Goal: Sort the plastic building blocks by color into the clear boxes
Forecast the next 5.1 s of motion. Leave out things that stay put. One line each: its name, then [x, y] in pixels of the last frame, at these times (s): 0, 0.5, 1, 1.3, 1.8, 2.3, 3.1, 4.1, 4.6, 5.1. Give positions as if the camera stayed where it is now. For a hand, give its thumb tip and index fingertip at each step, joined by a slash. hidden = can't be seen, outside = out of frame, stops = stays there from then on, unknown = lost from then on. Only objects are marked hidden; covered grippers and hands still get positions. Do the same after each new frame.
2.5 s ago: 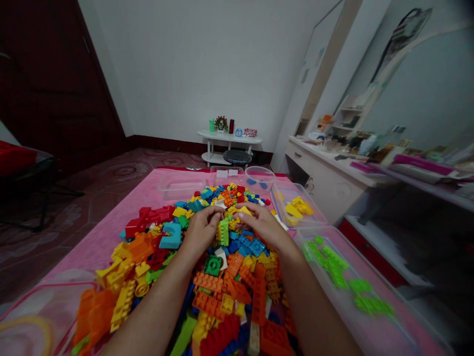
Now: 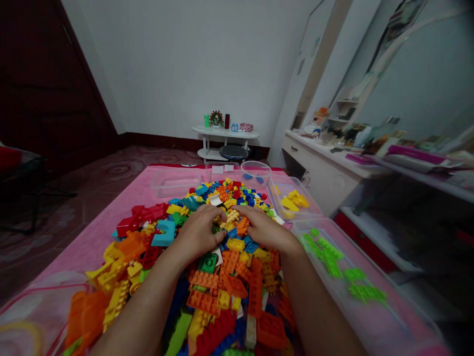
first bunch of lime green blocks: hidden hidden hidden hidden hidden [223, 209] [224, 211] [315, 246] hidden hidden
left hand: [222, 231]/[224, 223] [213, 240]/[216, 230] [213, 220]/[215, 213] [213, 223]/[224, 210] [202, 252]/[206, 239] [201, 221]/[208, 221] [228, 221]/[222, 211] [210, 232]/[212, 234] [207, 242]/[218, 228] [211, 228]/[217, 212]
right hand: [252, 227]/[231, 208] [253, 243]/[234, 242] [265, 225]/[252, 221] [235, 220]/[222, 206] [227, 228]/[221, 221] [235, 212]/[230, 203] [227, 220]/[222, 209] [323, 238]/[326, 223] [230, 225]/[235, 222] [240, 213]/[237, 212]

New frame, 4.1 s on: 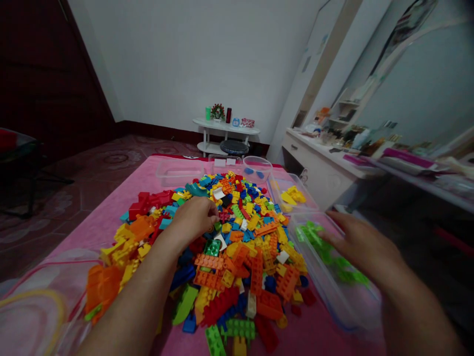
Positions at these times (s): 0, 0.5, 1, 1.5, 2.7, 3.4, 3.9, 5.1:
second bunch of lime green blocks: hidden hidden [245, 195] [236, 198] [253, 189] [237, 197] [248, 194] [271, 198]
left hand: [216, 219]/[216, 221] [212, 228]/[222, 216] [217, 215]/[221, 202] [228, 210]/[235, 190] [197, 210]/[201, 189] [223, 199]/[224, 200] [226, 257]/[229, 245] [226, 198]/[224, 196]
right hand: [319, 228]/[322, 215] [233, 214]/[238, 212] [244, 202]/[241, 202] [227, 203]/[230, 196] [244, 192]/[247, 189] [229, 202]/[232, 198] [238, 200]/[242, 194] [267, 194]/[266, 190]

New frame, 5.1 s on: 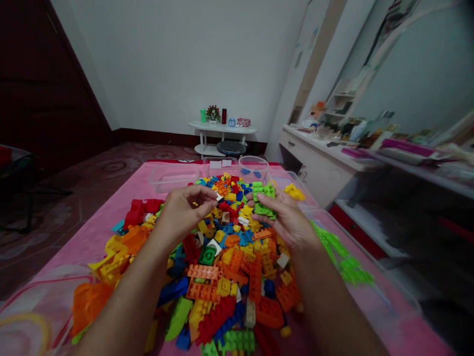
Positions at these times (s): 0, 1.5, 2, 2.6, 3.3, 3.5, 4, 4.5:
light blue block: hidden hidden hidden hidden [250, 197] [250, 204] [248, 212] [247, 212]
left hand: [217, 202]/[216, 200] [207, 200]/[208, 200] [208, 205]/[207, 199] [211, 212]/[211, 212] [206, 238]/[209, 227] [204, 217]/[206, 218] [198, 206]/[198, 196] [184, 215]/[194, 207]
right hand: [258, 195]/[258, 191] [216, 219]/[219, 194] [211, 255]/[204, 227] [268, 225]/[251, 215] [253, 187]/[246, 186] [245, 190]/[240, 191] [235, 199]/[233, 198] [234, 199]/[232, 199]

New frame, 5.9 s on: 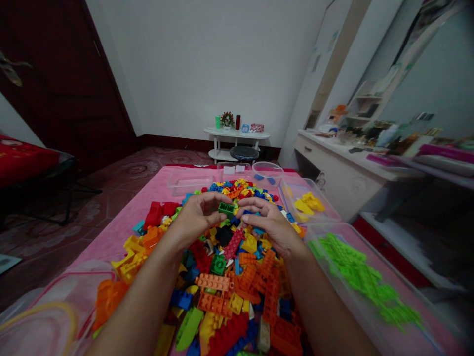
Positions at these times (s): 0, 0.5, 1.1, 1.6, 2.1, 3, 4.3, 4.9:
light blue block: [261, 225] [271, 217] [280, 174] [260, 177] [260, 177] hidden [243, 160] [230, 174]
dark green square block: [227, 209] [228, 220] stops
small dark blue block: [250, 213] [262, 206] hidden hidden hidden hidden hidden hidden
left hand: [232, 217]/[231, 204] [232, 221]/[232, 214] stops
right hand: [243, 216]/[239, 206] [266, 195]/[260, 197] [284, 162]/[281, 161] [275, 157]/[270, 162] [265, 172]/[266, 171] unknown

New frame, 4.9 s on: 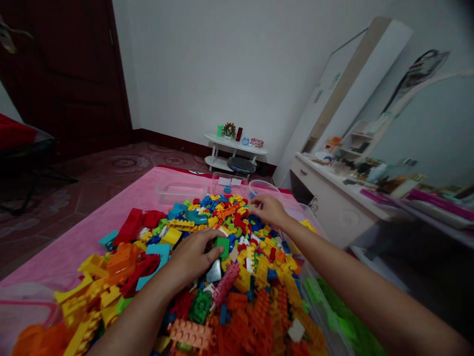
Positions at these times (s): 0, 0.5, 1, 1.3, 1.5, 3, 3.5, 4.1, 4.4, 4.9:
right hand: [249, 210]/[251, 205] [253, 226]/[253, 217] [260, 221]/[257, 222] [261, 234]/[249, 226] [261, 237]/[250, 230] [290, 173]/[280, 178] [255, 227]/[249, 221] [250, 231]/[253, 231] [255, 239]/[250, 232] [251, 248]/[241, 238]

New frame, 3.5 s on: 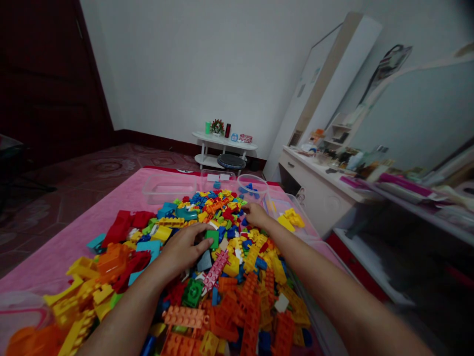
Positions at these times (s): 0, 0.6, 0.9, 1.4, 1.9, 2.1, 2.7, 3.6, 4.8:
bunch of dark blue blocks: hidden hidden hidden [238, 227] [243, 230] [248, 230] [250, 227] [262, 183] hidden
right hand: [244, 219]/[239, 214] [240, 223]/[242, 222] [244, 230]/[239, 224] [240, 237]/[231, 230] [242, 242]/[234, 229] [246, 238]/[241, 227] [254, 235]/[249, 222] [278, 168]/[264, 173] [252, 225]/[248, 215]

